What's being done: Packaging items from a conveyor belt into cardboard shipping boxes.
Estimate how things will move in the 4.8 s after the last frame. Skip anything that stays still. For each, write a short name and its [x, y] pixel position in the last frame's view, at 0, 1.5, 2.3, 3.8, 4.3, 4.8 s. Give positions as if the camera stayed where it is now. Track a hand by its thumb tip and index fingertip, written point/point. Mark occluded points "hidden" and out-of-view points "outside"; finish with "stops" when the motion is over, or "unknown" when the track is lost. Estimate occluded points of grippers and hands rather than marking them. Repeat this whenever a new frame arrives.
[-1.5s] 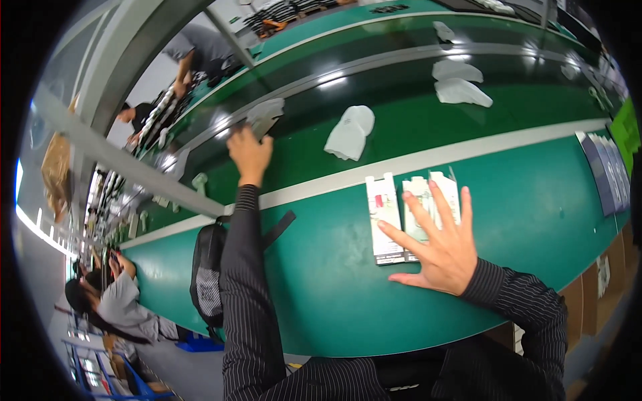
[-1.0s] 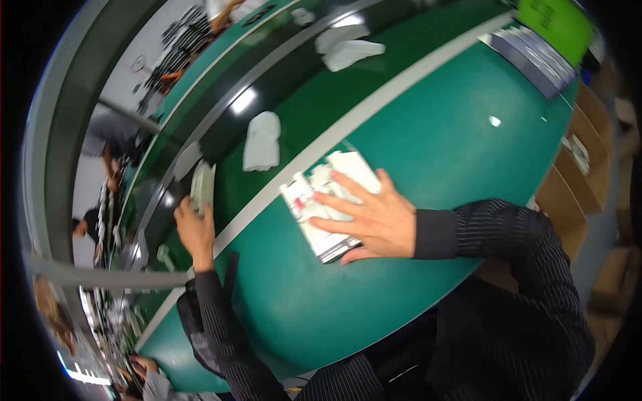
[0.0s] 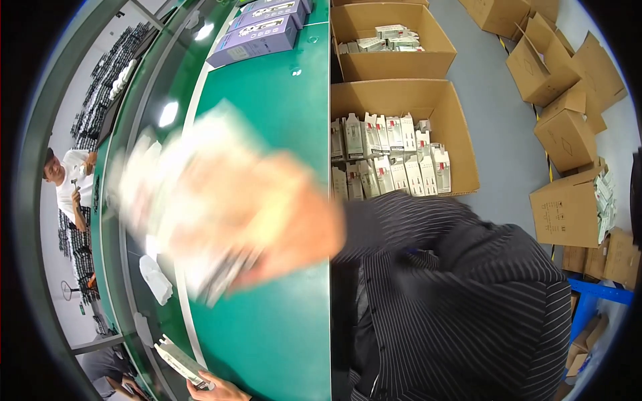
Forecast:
bunch of three white product boxes: [191, 200] [411, 134] [409, 149] stops
white product box: [183, 363] [184, 356] [294, 203] hidden hidden hidden
left hand: [199, 370]/[188, 381] [198, 367]/[187, 374] [320, 255]/[273, 251] [203, 357]/[195, 361] [194, 381]/[190, 385] outside
right hand: [237, 277]/[191, 235] [408, 148]/[398, 126] [313, 250]/[321, 201] [373, 103]/[372, 101] [282, 306]/[282, 298] [245, 354]/[245, 347]

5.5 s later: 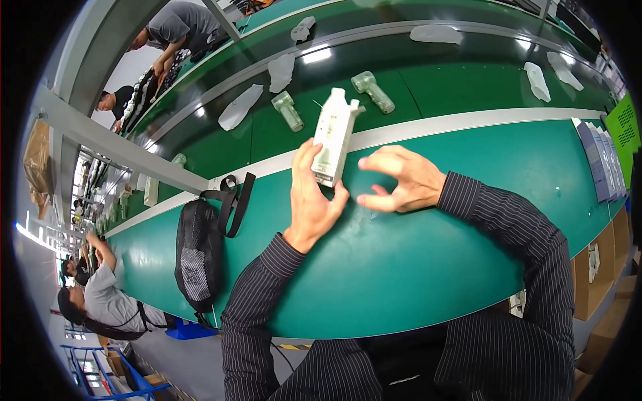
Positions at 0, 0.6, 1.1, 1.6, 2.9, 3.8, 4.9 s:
white product box: [333, 138] [339, 177] [353, 185] [488, 238] [481, 273] hidden [493, 262]
left hand: [337, 180]/[320, 141] [326, 201]/[325, 166] [313, 207]/[307, 177] [387, 267]/[394, 246] [375, 237]/[383, 229] [377, 248]/[382, 238] [361, 230]/[366, 223]
right hand: [379, 185]/[366, 186] [368, 185]/[350, 156] [372, 214]/[380, 181] [435, 269]/[481, 255] [453, 276]/[466, 259] unknown

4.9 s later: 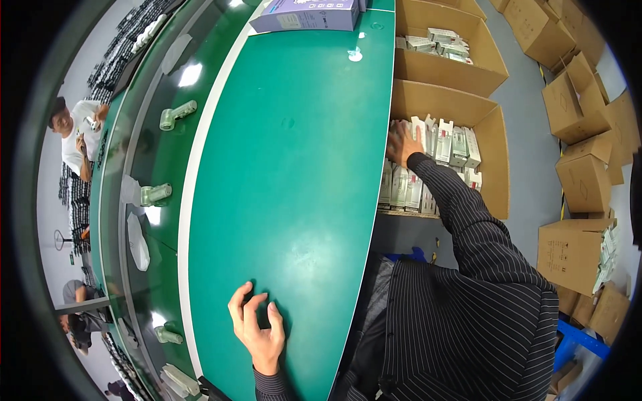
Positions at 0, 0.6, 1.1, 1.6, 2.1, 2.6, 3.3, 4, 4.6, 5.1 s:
white product box: [394, 138] [361, 202] stops
white product box: [181, 379] [181, 379] [181, 379] [167, 360] [188, 373] [179, 370] [181, 361] [176, 347] [180, 334] [211, 346]
white product box: hidden hidden outside outside [169, 383] [171, 384] [171, 372] [172, 357] [177, 364] [204, 374]
left hand: [269, 306]/[263, 299] [275, 312]/[269, 307] [250, 305]/[239, 302] [179, 354]/[164, 361] [174, 366]/[180, 381] [169, 358]/[164, 364] [184, 356]/[171, 361] [185, 358]/[168, 359] [198, 328]/[173, 326] [247, 341]/[214, 329]
right hand: [384, 148]/[386, 127] [422, 124]/[424, 112] [261, 282]/[252, 281] [238, 307]/[232, 308] [241, 316]/[233, 318] [241, 319]/[233, 321] [239, 318]/[234, 316] [238, 323]/[233, 320] [242, 322]/[238, 321] [237, 332]/[216, 339]

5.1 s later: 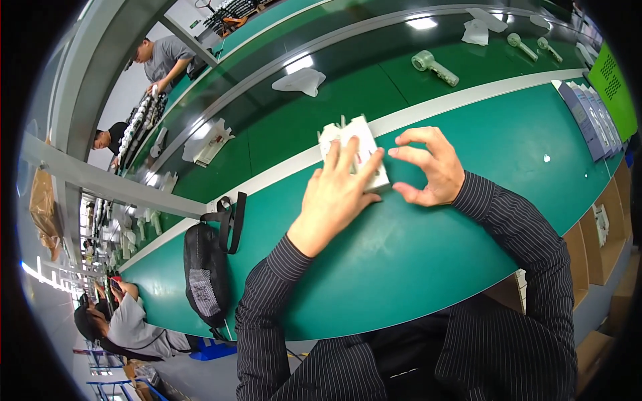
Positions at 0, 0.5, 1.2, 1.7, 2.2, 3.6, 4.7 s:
white product box: [365, 152] [358, 159] [596, 259] [531, 286] [507, 279] [500, 268] hidden
white product box: [337, 155] [332, 168] [586, 247] [524, 279] [504, 271] [496, 258] hidden
white product box: hidden hidden hidden hidden hidden [220, 164] [218, 146]
left hand: [370, 199]/[377, 148] [286, 145]/[288, 145] [273, 155]/[272, 151] [267, 160]/[267, 151] [261, 157]/[262, 150] [273, 170]/[277, 163] [232, 145]/[214, 136]
right hand: [398, 180]/[391, 154] [342, 218]/[324, 175] [563, 276]/[597, 267] [506, 294]/[525, 277] [482, 287]/[495, 271] [476, 272]/[486, 254] [352, 165]/[348, 152]

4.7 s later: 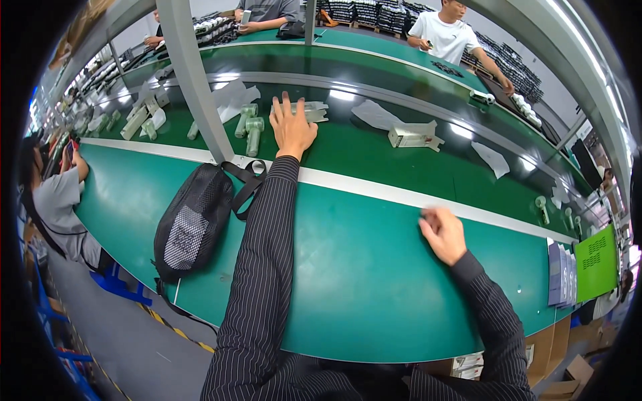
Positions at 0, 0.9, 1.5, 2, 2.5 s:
white product box: [413, 135] [412, 226] [429, 260] [422, 232] [455, 241]
white product box: [307, 111] [397, 188] [404, 242] [394, 225] [424, 230]
left hand: [307, 121]/[301, 98] [399, 203]/[397, 175] [372, 233]/[371, 219] [360, 197]/[360, 189] [331, 170]/[332, 163]
right hand: [423, 223]/[427, 212] [410, 255]/[418, 223] [416, 291]/[433, 256] [391, 262]/[394, 226] [424, 268]/[427, 244]

